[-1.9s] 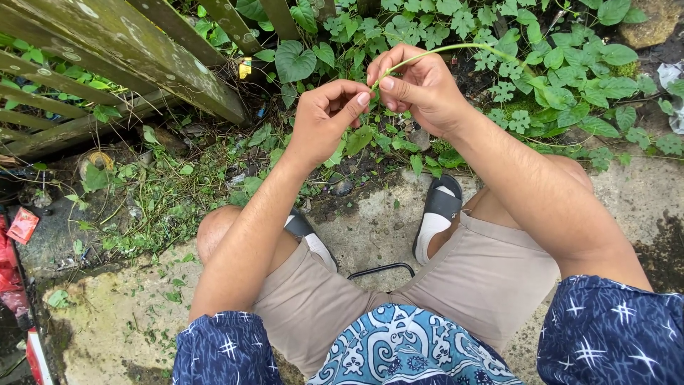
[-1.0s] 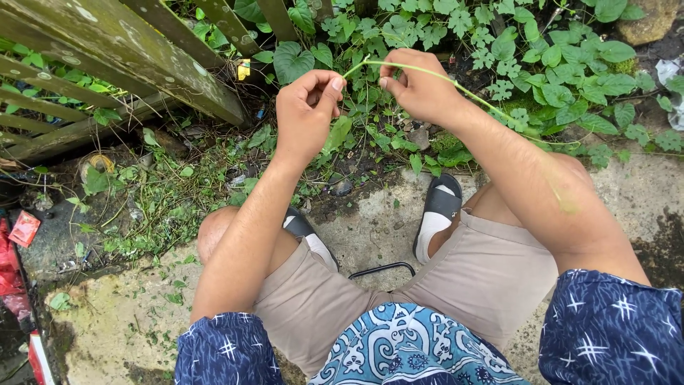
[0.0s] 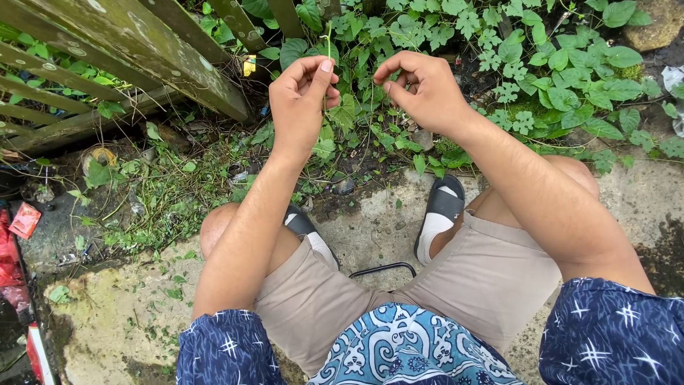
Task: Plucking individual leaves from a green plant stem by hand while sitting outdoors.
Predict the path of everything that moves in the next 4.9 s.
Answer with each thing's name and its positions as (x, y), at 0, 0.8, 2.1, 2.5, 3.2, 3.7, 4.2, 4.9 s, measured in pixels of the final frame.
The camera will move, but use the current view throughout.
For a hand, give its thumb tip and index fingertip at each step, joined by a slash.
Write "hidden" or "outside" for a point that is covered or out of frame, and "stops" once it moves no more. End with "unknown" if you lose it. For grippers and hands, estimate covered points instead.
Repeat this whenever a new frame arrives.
green vine stem with leaves: (329, 56) (334, 63) (357, 71) (358, 78) (361, 83) (350, 74) (331, 67) (337, 67)
left hand: (329, 66)/(335, 63) (334, 68)/(339, 66) (361, 85)/(361, 81) (362, 88)/(363, 93) (354, 98)/(354, 103) (349, 85)/(351, 92) (338, 76)/(338, 84) (344, 77)/(344, 87)
right hand: (387, 87)/(377, 82) (357, 126)/(360, 112) (366, 96)/(364, 92) (370, 98)/(366, 94) (369, 103)/(363, 103) (352, 115)/(350, 115) (376, 93)/(378, 92) (389, 73)/(388, 71)

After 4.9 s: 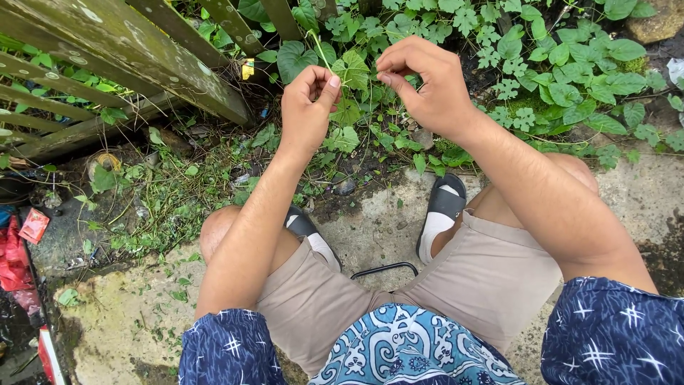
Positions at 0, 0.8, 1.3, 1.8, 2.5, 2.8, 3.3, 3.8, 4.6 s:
green vine stem with leaves: (329, 70) (327, 67) (334, 71) (324, 68) (315, 65) (300, 60) (288, 57) (283, 54) (310, 63)
left hand: (337, 79)/(337, 89) (337, 77)/(339, 85) (345, 76)/(345, 84) (332, 69)/(334, 78) (319, 65)/(322, 72) (302, 58)/(306, 64) (289, 56)/(295, 62) (285, 55)/(290, 62) (314, 62)/(317, 68)
right hand: (380, 75)/(379, 72) (381, 78)/(382, 62) (372, 93)/(370, 72) (373, 91)/(371, 70) (377, 84)/(376, 65) (382, 79)/(381, 63) (390, 75)/(387, 60) (392, 72)/(390, 59) (387, 76)/(384, 63)

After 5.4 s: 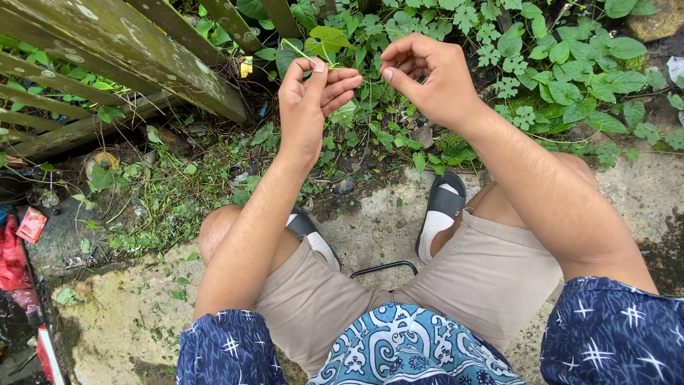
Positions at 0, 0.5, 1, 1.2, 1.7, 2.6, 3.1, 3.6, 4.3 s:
green vine stem with leaves: (318, 64) (317, 62) (316, 62) (316, 62) (306, 59) (278, 52) (268, 49) (260, 48) (254, 48)
left hand: (322, 63)/(325, 73) (320, 62)/(322, 72) (319, 60)/(320, 71) (318, 61)/(320, 71) (312, 59)/(314, 67) (282, 51)/(286, 57) (271, 49)/(275, 56) (262, 48)/(266, 55) (255, 49)/(262, 54)
right hand: (384, 71)/(382, 61) (381, 73)/(378, 65) (366, 93)/(359, 80) (366, 89)/(361, 83) (364, 86)/(364, 88) (382, 73)/(383, 76) (389, 66)/(390, 70) (391, 69)/(392, 72) (397, 64)/(400, 68)

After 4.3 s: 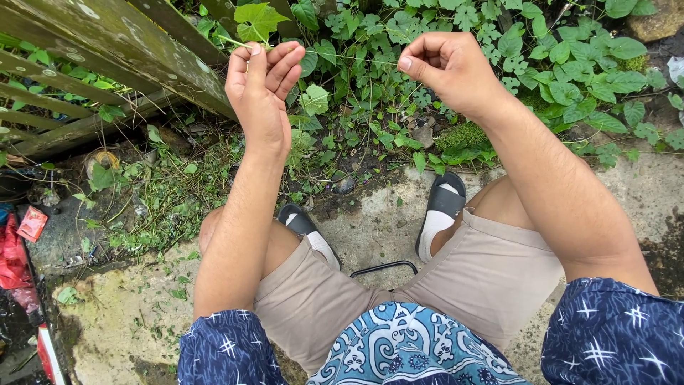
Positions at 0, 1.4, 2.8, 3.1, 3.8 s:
green vine stem with leaves: (254, 47) (298, 54) (340, 80) (332, 78) (314, 73)
left hand: (256, 47)/(262, 53) (306, 58)/(311, 66) (341, 84)/(343, 97) (335, 79)/(338, 94) (315, 75)/(320, 86)
right hand: (398, 63)/(400, 67) (401, 66)/(405, 64) (370, 95)/(373, 92) (369, 94)/(374, 92) (375, 82)/(380, 81)

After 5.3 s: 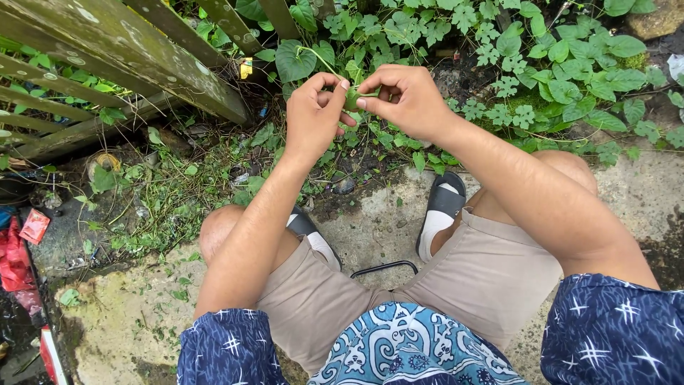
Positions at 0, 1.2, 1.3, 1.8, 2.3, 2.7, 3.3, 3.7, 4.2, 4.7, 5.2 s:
green vine stem with leaves: (341, 78) (345, 76) (345, 76) (342, 71) (343, 73) (345, 73) (332, 67) (324, 62) (332, 73) (334, 75) (326, 69)
left hand: (347, 84)/(349, 92) (352, 83)/(352, 93) (352, 82)/(352, 92) (351, 78)/(350, 82) (354, 82)/(356, 86) (354, 82)/(356, 87) (336, 73)/(339, 78) (328, 67)/(331, 73) (337, 78)/(337, 88) (338, 76)/(339, 84) (329, 69)/(329, 79)
right hand: (358, 102)/(358, 96) (362, 102)/(361, 97) (363, 100)/(361, 95) (362, 96)/(362, 93) (353, 104)/(358, 93) (356, 100)/(358, 96) (358, 102)/(360, 100) (377, 80)/(378, 75) (372, 90)/(367, 57) (363, 94)/(362, 85) (362, 90)/(362, 84)

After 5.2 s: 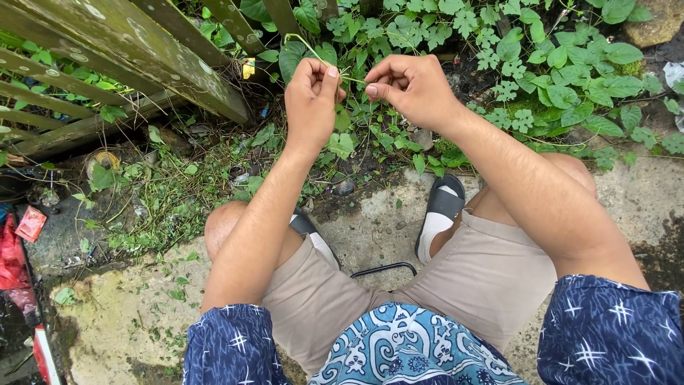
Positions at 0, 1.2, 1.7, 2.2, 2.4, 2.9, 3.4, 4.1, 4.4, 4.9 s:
green vine stem with leaves: (331, 70) (346, 69) (356, 73) (361, 78) (356, 74) (355, 73) (348, 73) (349, 72) (356, 75) (345, 70)
left hand: (334, 69)/(333, 79) (350, 73)/(350, 79) (363, 82)/(363, 88) (368, 90)/(367, 98) (362, 84)/(363, 90) (363, 81)/(363, 85) (356, 79)/(357, 86) (357, 77)/(359, 81) (364, 81)/(368, 86) (353, 77)/(357, 83)
right hand: (366, 90)/(366, 84) (383, 79)/(389, 80) (371, 86)/(370, 81) (383, 74)/(383, 80) (383, 72)/(380, 50) (368, 89)/(371, 86) (366, 86)/(368, 89) (373, 81)/(376, 69) (369, 89)/(371, 86) (376, 77)/(380, 81)

